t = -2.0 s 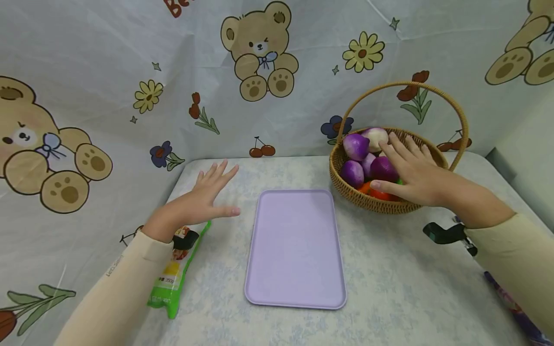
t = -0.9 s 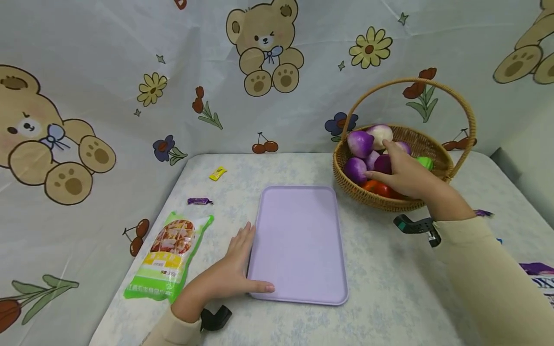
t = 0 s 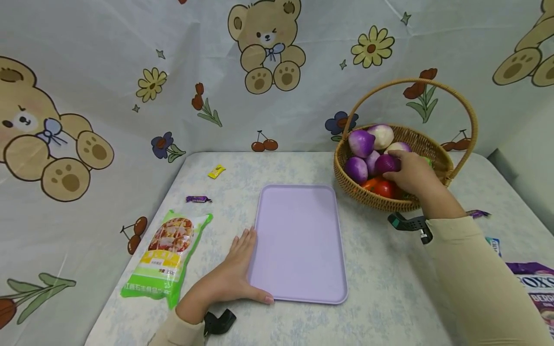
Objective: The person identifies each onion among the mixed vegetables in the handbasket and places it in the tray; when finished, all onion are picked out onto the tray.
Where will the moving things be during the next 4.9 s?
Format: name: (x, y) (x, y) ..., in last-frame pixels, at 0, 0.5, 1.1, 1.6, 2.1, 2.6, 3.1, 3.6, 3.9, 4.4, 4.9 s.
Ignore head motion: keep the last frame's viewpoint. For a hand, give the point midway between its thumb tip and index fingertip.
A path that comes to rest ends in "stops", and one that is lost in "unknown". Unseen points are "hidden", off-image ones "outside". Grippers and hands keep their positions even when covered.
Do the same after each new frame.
magenta onion: (387, 165) (388, 162) (383, 155) (341, 192) (324, 257) (324, 278) (327, 279) stops
right hand: (392, 163) (390, 161) (388, 151) (344, 196) (326, 260) (325, 281) (327, 281) (328, 266) (331, 243) (351, 155) (371, 109)

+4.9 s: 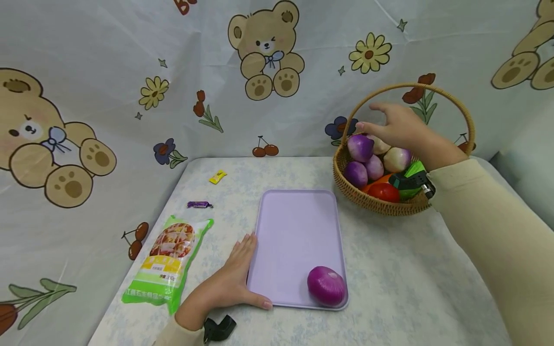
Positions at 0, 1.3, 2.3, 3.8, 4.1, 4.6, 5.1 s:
purple onion: (360, 147) (358, 145) (361, 140) (328, 245) (327, 246) (322, 253) (322, 252)
right hand: (369, 114) (355, 142) (357, 138) (324, 249) (323, 251) stops

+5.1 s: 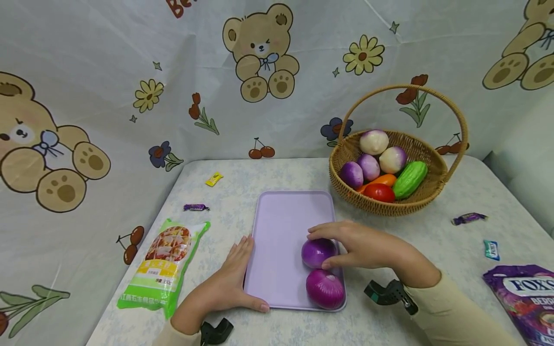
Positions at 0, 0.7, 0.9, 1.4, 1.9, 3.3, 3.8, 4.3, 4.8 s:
white and purple onion: (374, 142) (374, 142) (374, 142) (374, 142) (374, 142) (372, 141) (363, 138) (351, 145) (335, 168)
right hand: (319, 253) (329, 207) (341, 177) (364, 126) (373, 121) (373, 138) (366, 134) (357, 142) (338, 167)

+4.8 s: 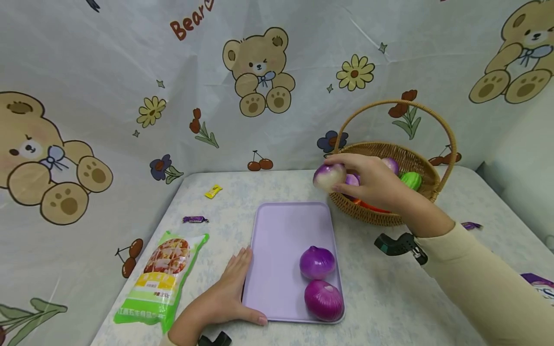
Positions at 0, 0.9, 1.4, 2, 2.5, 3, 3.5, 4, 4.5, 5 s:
white and purple onion: (329, 177) (316, 223) (317, 229) (315, 225) stops
right hand: (333, 177) (317, 223) (317, 225) (320, 224) (319, 222) (318, 204) (337, 171) (361, 151) (375, 142) (378, 147)

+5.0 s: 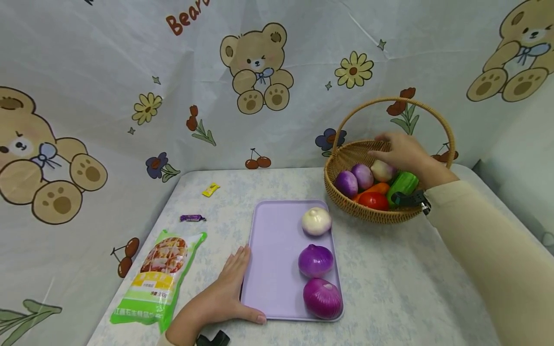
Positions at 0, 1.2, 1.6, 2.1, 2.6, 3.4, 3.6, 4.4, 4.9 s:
white and purple onion: (383, 170) (384, 163) (366, 154) (299, 227) (278, 290) (285, 284) stops
right hand: (377, 146) (385, 158) (368, 153) (303, 228) (278, 291) (280, 270) (285, 260) (320, 182) (345, 153)

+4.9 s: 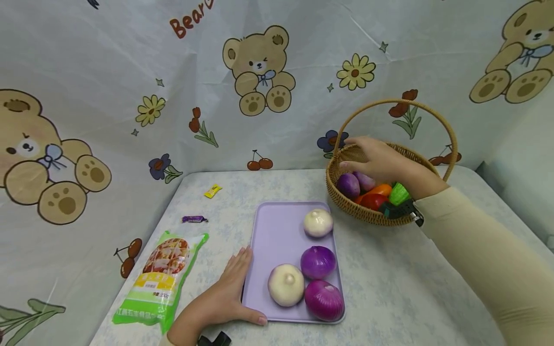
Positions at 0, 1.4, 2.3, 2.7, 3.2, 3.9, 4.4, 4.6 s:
purple onion: (348, 185) (348, 183) (354, 160) (336, 168) (312, 189) (287, 225) (282, 239) (283, 244)
right hand: (346, 154) (344, 187) (351, 160) (336, 169) (311, 191) (284, 227) (278, 243) (278, 246)

